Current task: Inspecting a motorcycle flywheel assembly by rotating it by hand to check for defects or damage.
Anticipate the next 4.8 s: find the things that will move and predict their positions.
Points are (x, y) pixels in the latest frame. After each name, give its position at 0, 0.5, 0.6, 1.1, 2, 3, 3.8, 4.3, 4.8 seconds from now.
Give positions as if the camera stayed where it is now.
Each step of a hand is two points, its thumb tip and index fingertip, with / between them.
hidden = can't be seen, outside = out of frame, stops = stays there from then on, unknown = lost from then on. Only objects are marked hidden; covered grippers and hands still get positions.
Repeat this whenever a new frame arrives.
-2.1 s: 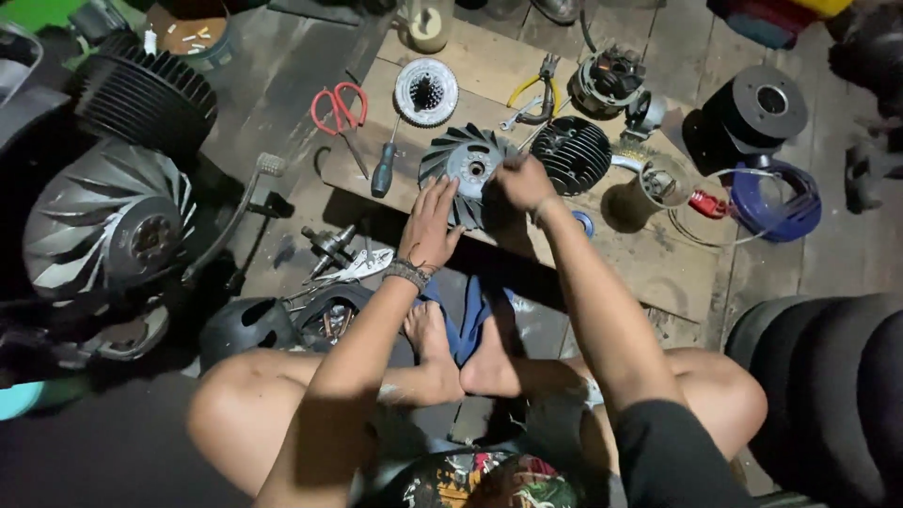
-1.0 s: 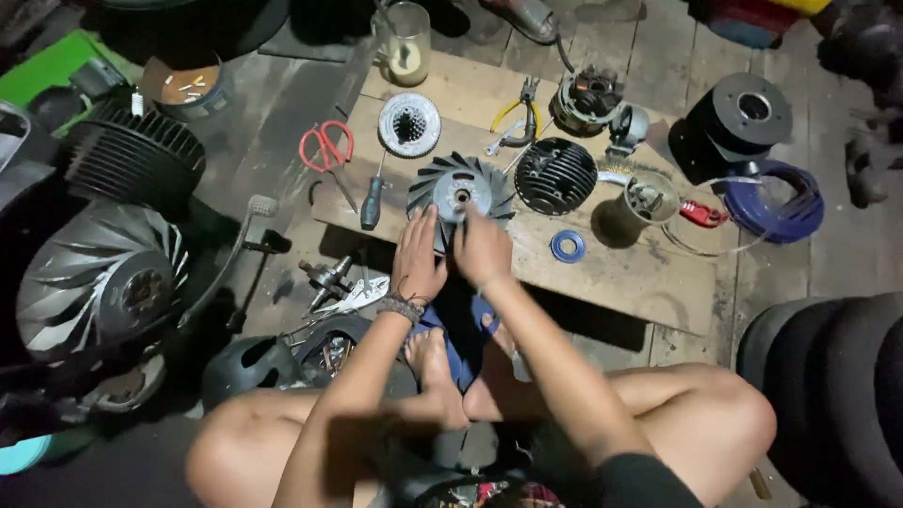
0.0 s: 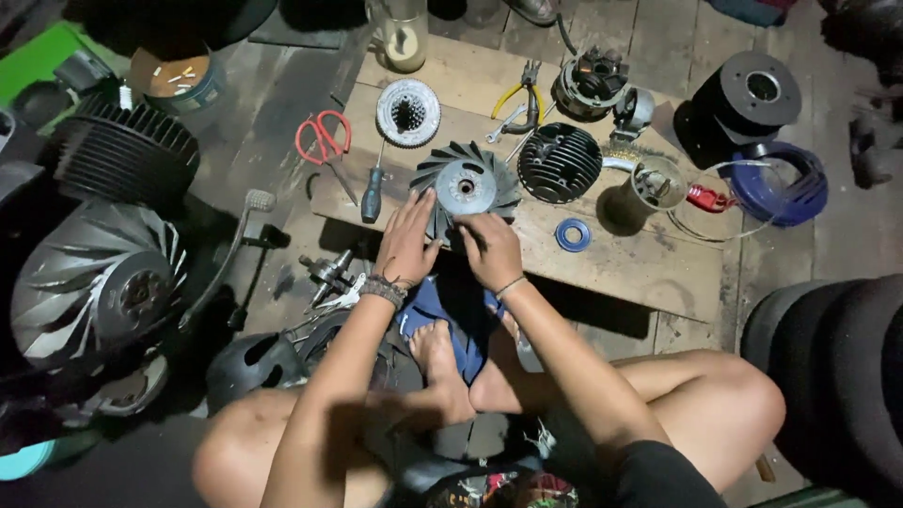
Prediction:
thin dark metal tool: (473, 237) hidden hidden hidden (485, 243) (484, 266) hidden hidden (512, 300)
left hand: (438, 239)/(435, 191) (438, 244)/(433, 194) (440, 243)/(431, 194) (425, 240)/(422, 194) (424, 241)/(417, 209) (430, 254)/(424, 225) (431, 258)/(425, 225) (431, 254)/(423, 224) (400, 252)/(410, 241)
right hand: (461, 228)/(452, 221) (463, 206)/(458, 201) (470, 197)/(467, 193) (450, 241)/(438, 224) (470, 237)/(466, 229) (473, 258)/(466, 243) (480, 263)/(476, 259) (510, 257)/(514, 247) (505, 286)/(499, 286)

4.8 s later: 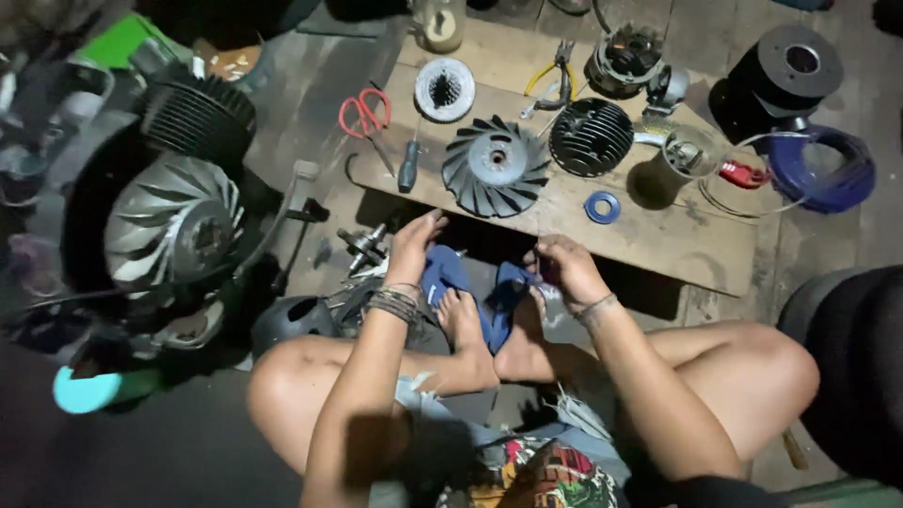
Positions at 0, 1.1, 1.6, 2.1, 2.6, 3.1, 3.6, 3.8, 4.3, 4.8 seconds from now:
thin dark metal tool: (538, 264) hidden (477, 222) (501, 251) (527, 283) hidden hidden hidden hidden hidden
left hand: (432, 217)/(441, 210) (420, 217)/(420, 215) (397, 210)/(399, 209) (406, 212)/(405, 209) (418, 222)/(416, 220) (473, 281)/(474, 262) (470, 218)/(493, 161) (476, 217)/(493, 167) (525, 214)/(512, 139) (413, 199)/(404, 153)
right hand: (532, 250)/(526, 252) (477, 222)/(481, 207) (482, 230)/(486, 225) (482, 233)/(484, 217) (543, 296)/(538, 282) (643, 233)/(635, 207) (558, 230)/(555, 214) (556, 222)/(549, 207) (571, 217)/(567, 198) (548, 246)/(536, 218)

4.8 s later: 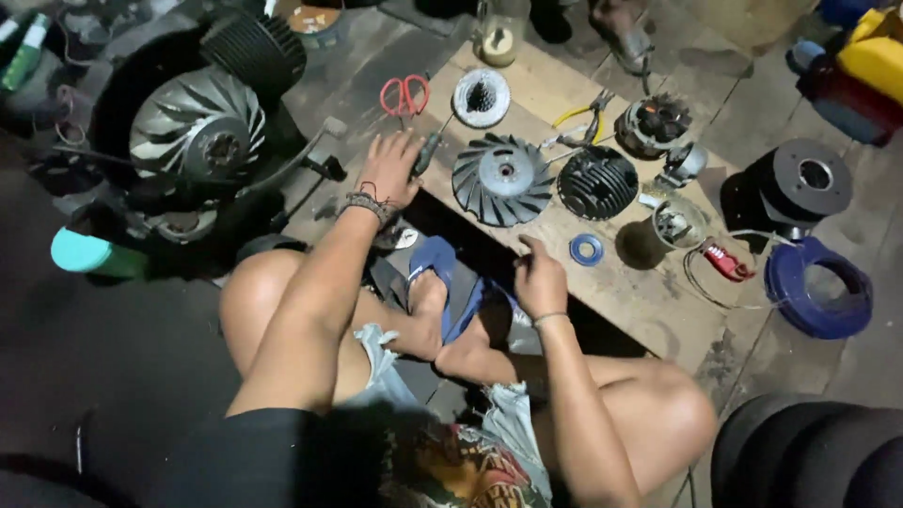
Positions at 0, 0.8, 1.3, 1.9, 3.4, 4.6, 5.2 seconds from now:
left hand: (418, 184)/(423, 139) (426, 183)/(421, 154) (453, 194)/(454, 176) (455, 194)/(454, 186) (452, 202)/(458, 187) (449, 206)/(454, 193) (453, 215)/(455, 188)
right hand: (524, 266)/(520, 238) (489, 212)/(494, 199) (482, 234)/(485, 223) (489, 240)/(489, 219) (483, 236)/(481, 225) (484, 255)/(478, 235) (483, 243)/(487, 237)

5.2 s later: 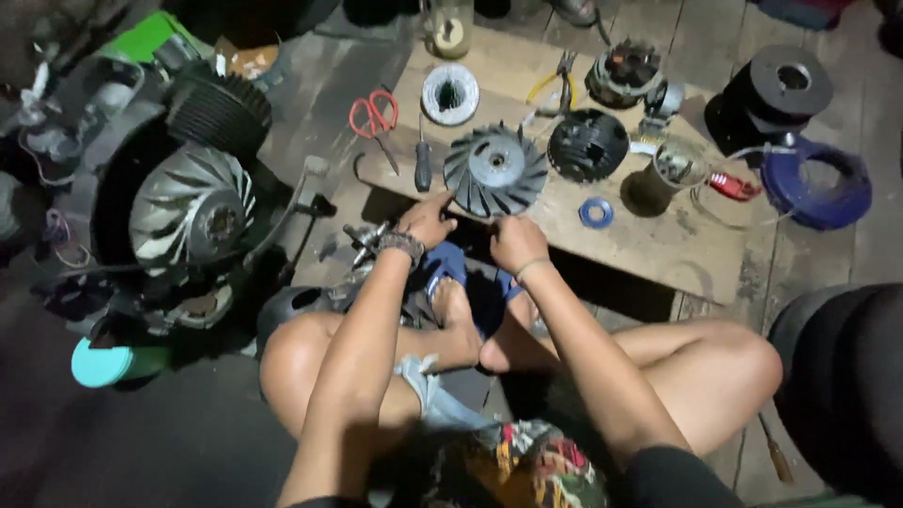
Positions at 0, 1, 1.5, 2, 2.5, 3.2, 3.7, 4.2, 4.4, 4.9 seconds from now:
thin dark metal tool: hidden (472, 217) (477, 218) (482, 217) (473, 216) hidden hidden (485, 219) (490, 221) (488, 235)
right hand: (495, 236)/(496, 230) (492, 231)/(490, 224) (497, 226)/(495, 217) (507, 226)/(499, 216) (493, 234)/(488, 225) (501, 219)/(493, 203) (499, 244)/(492, 235) (508, 247)/(499, 225) (512, 239)/(501, 222) (511, 242)/(504, 234)

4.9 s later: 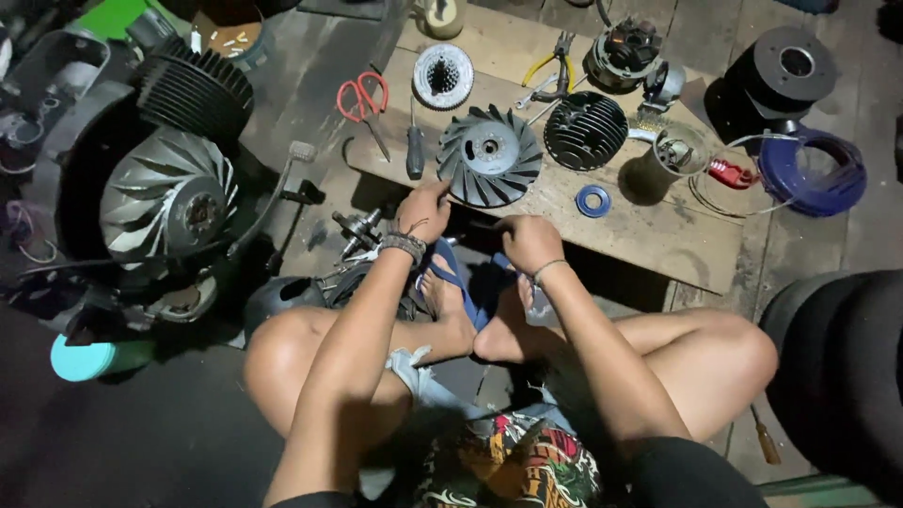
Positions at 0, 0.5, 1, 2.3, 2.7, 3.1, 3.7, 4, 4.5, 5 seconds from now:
right hand: (506, 233)/(498, 225) (506, 220)/(498, 199) (486, 206)/(481, 194) (499, 236)/(486, 213) (499, 249)/(481, 234) (493, 213)/(480, 189) (492, 228)/(489, 222) (497, 215)/(488, 198) (504, 235)/(490, 212) (498, 243)/(490, 224)

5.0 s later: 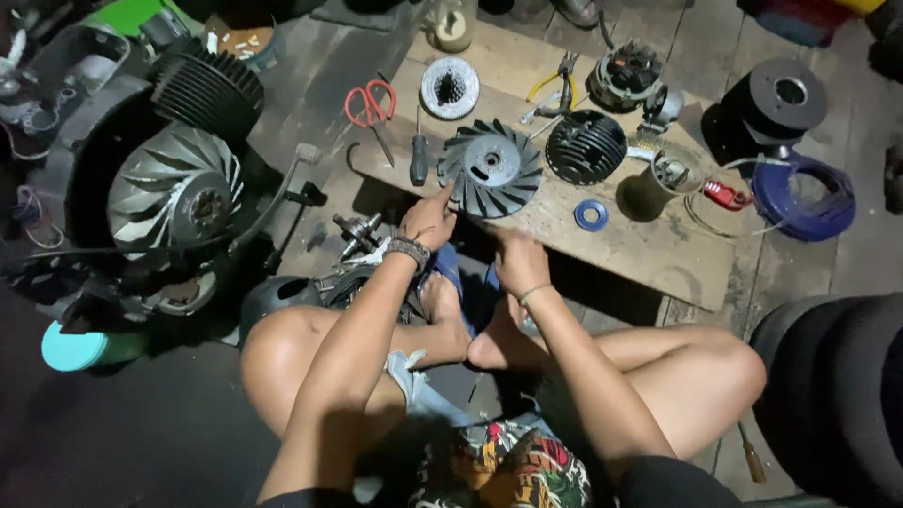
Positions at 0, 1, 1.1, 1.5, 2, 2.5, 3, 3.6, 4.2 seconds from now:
left hand: (452, 214)/(450, 184) (454, 213)/(455, 191) (458, 215)/(460, 192) (457, 217)/(449, 185) (458, 217)/(452, 186) (457, 219)/(453, 187) (461, 216)/(450, 187) (459, 219)/(457, 200) (450, 218)/(447, 202)
right hand: (498, 252)/(491, 233) (512, 253)/(495, 234) (509, 237)/(493, 213) (496, 236)/(485, 224) (499, 237)/(492, 227) (502, 229)/(491, 210) (511, 260)/(493, 241) (503, 238)/(494, 223) (496, 222)/(484, 205)

